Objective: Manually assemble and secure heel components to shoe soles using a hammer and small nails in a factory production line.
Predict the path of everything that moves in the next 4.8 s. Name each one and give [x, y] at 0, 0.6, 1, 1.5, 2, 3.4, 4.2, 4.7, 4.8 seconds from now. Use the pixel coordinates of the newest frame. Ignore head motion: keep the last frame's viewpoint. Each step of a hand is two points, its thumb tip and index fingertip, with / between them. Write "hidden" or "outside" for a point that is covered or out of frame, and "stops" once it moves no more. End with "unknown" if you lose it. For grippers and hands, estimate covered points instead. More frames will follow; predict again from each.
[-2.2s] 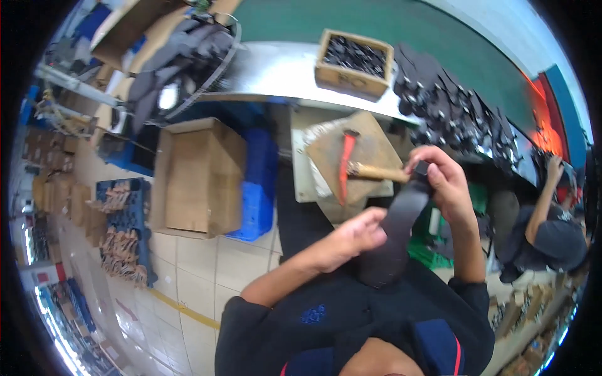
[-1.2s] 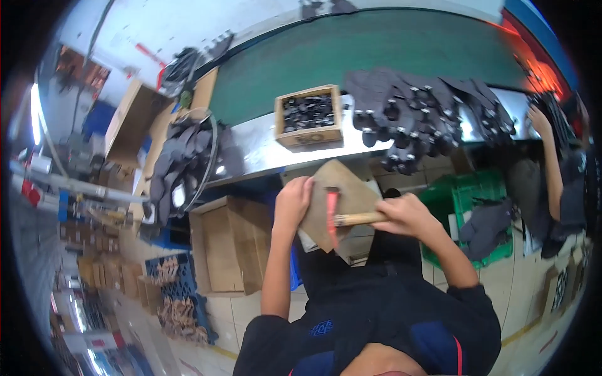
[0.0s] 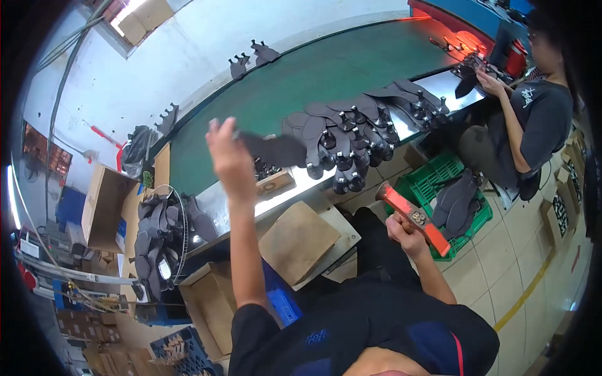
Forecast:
red-headed hammer with wooden handle: [410, 224] [408, 218] [396, 208] [325, 185] [311, 187] [289, 241] [303, 224] [294, 246] [294, 246]
dark heeled shoe sole: [273, 150] [288, 268] [288, 268] [288, 268] [288, 268] [301, 275] [300, 292] [317, 313] [320, 311]
small black heel tip: hidden hidden [252, 166] [283, 217] [285, 214] [287, 236] [307, 259] [326, 280] [328, 279]
left hand: [239, 137]/[237, 122] [254, 178]/[252, 173] [254, 166]/[253, 167] [279, 229]/[267, 221] [275, 220]/[262, 215] [290, 241]/[284, 229] [308, 268]/[308, 258] [330, 289]/[349, 293] [333, 289]/[352, 296]
right hand: [386, 222]/[397, 232] [380, 221]/[395, 228] [372, 211]/[379, 223] [296, 222]/[291, 210] [294, 219]/[289, 212] [307, 256]/[297, 238] [314, 231]/[300, 215] [324, 276]/[320, 283] [326, 275]/[321, 282]

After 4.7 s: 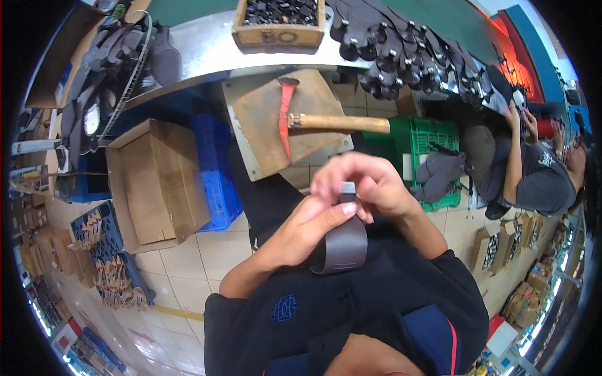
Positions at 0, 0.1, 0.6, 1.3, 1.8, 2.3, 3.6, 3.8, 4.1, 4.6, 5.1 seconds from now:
red-headed hammer with wooden handle: [315, 122] [315, 122] [315, 122] [315, 122] [315, 122] [398, 157] [461, 82] [455, 88] [416, 80] [397, 87] [299, 71]
dark heeled shoe sole: [343, 240] [346, 240] [361, 269] [171, 70] [192, 58] stops
dark heeled shoe sole: hidden hidden hidden [354, 21] [205, 79] [289, 158] [307, 158] stops
small black heel tip: [348, 189] [351, 189] [375, 209] hidden hidden hidden hidden hidden hidden hidden hidden
small black heel tip: hidden hidden hidden hidden hidden hidden [361, 88] [352, 121] [324, 113] [327, 118] [279, 96]
left hand: [350, 204]/[364, 217] [354, 206]/[366, 222] [374, 225]/[383, 245] [143, 38]/[118, 27] [269, 62]/[207, 15] [284, 84]/[266, 67] [340, 95]/[339, 73] [331, 131]/[334, 111] [305, 125]/[305, 109] [311, 116]/[298, 99] [286, 106]/[279, 95]
right hand: [367, 185]/[332, 190] [368, 184]/[332, 187] [404, 198]/[360, 219] [342, 46]/[350, 38] [311, 116]/[320, 37] [394, 167]/[402, 170] [385, 107]/[372, 79] [367, 129]/[359, 105] [345, 138]/[340, 117] [338, 126]/[337, 114] [291, 95]/[286, 87]

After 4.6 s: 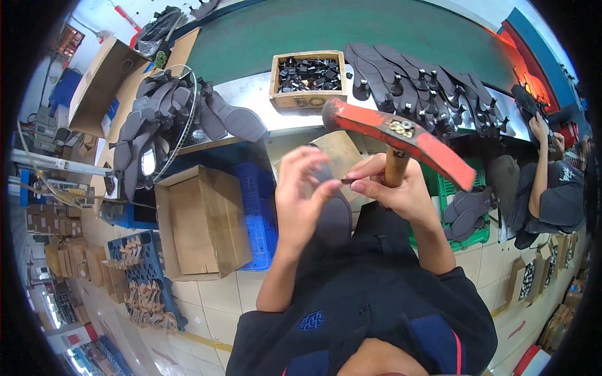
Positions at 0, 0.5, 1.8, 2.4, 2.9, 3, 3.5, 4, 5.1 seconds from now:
red-headed hammer with wooden handle: [399, 150] [326, 135] [363, 160] [346, 170] [337, 182] stops
dark heeled shoe sole: [331, 207] [335, 211] [335, 212] [341, 219] [355, 286] [360, 288] [371, 308] [379, 309] [380, 312]
small black heel tip: [347, 180] [311, 157] [314, 159] [317, 167] [358, 239] [364, 244] [378, 262] [390, 262] [405, 259]
left hand: [336, 178]/[325, 164] [318, 164]/[312, 155] [319, 168]/[316, 154] [323, 179]/[319, 160] [363, 257]/[376, 263] [368, 257]/[385, 268] [382, 281]/[393, 290] [391, 276]/[400, 286] [406, 269]/[410, 287]
right hand: [356, 186]/[355, 176] [321, 156]/[317, 148] [371, 198]/[366, 163] [366, 186]/[361, 168] [357, 223]/[340, 213] [375, 235]/[350, 246] [403, 253]/[368, 274] [415, 254]/[374, 272] [417, 263]/[391, 252]

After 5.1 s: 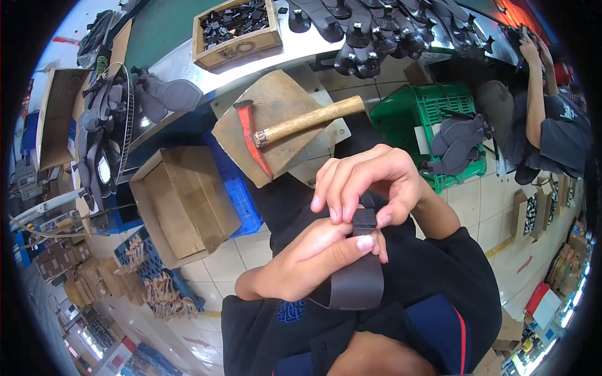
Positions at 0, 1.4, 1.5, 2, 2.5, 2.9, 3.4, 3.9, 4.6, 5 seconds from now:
red-headed hammer with wooden handle: [282, 130] [280, 129] [290, 126] [420, 118] [408, 98] [398, 77] [426, 62] [271, 40] [252, 100] [256, 105]
dark heeled shoe sole: [356, 277] [160, 96] stops
dark heeled shoe sole: hidden outside outside [257, 146] [273, 142] [273, 142] [273, 142] [293, 138] [315, 149] [318, 152]
small black heel tip: hidden hidden hidden hidden hidden [241, 14] [298, 121] [255, 78] hidden hidden
left hand: [366, 234]/[380, 253] outside outside [226, 94]/[232, 76] [257, 33]/[253, 31] [249, 18]/[238, 9] [291, 145]/[218, 111] [256, 92]/[245, 85] [266, 111]/[259, 102] [263, 113]/[257, 103]
right hand: [379, 227]/[344, 211] [356, 117]/[361, 87] [320, 131]/[328, 98] [389, 138]/[393, 151] [388, 105]/[380, 104] [374, 83]/[366, 71] [315, 139]/[301, 105] [271, 83]/[268, 75] [272, 103]/[250, 93] [273, 105]/[253, 93]

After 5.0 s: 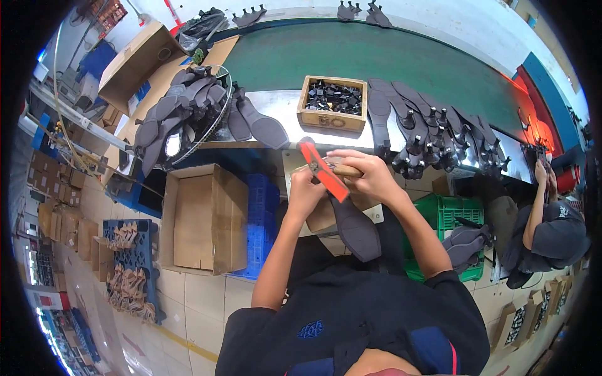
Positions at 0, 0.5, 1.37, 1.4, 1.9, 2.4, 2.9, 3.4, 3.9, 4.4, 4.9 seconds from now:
red-headed hammer with wooden handle: [331, 170] [367, 171] [386, 153] [387, 155] [347, 199] [347, 199] [347, 199] [347, 199] [348, 202] [452, 224] [438, 195]
dark heeled shoe sole: [356, 226] [353, 221] [358, 214] [358, 220] [363, 301] [364, 301] [257, 128] [267, 124] stops
dark heeled shoe sole: hidden hidden hidden hidden hidden hidden hidden [394, 101] [372, 115] [342, 204] [342, 204]
small black heel tip: hidden [333, 170] [337, 169] [337, 176] [368, 255] [381, 262] hidden hidden hidden hidden hidden
left hand: [333, 178]/[332, 169] [334, 178]/[335, 165] [336, 188]/[331, 169] [338, 193]/[336, 176] [368, 272]/[378, 264] [374, 274]/[378, 271] [238, 95]/[224, 81] [410, 113]/[403, 104] [319, 47]/[323, 42] [330, 114]/[327, 106] [329, 89]/[329, 87]
right hand: [345, 176]/[336, 161] [371, 199]/[371, 172] [388, 182]/[387, 155] [385, 183]/[384, 155] [378, 260]/[363, 241] [383, 267]/[374, 252] unknown

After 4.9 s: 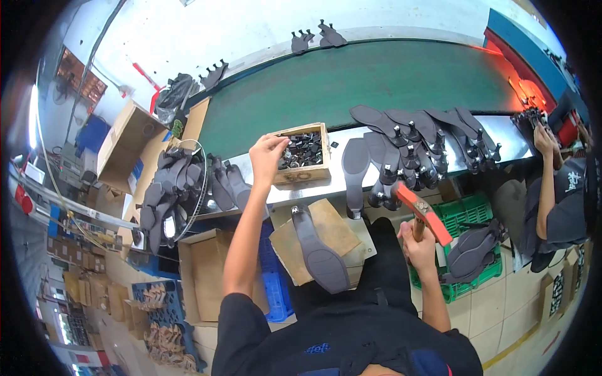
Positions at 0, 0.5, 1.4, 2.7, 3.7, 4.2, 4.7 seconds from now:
red-headed hammer with wooden handle: [420, 221] [389, 223] [309, 206] [315, 225] [317, 247] stops
dark heeled shoe sole: [320, 252] [320, 252] [339, 262] [338, 260] [339, 340] [352, 340] [359, 341]
small black heel tip: [285, 140] [322, 241] [307, 221] [307, 221] [328, 305] [343, 299] [356, 299]
left hand: [288, 144]/[288, 141] [315, 248]/[310, 240] [311, 226]/[304, 218] [320, 236]/[288, 204] [330, 319]/[348, 322] [345, 313]/[360, 324] [358, 312]/[371, 323]
right hand: [404, 224]/[403, 234] [332, 250]/[329, 234] [309, 218]/[306, 210] [337, 244]/[332, 229] [333, 317]/[321, 307] [354, 296]/[335, 304] [370, 290]/[341, 299]

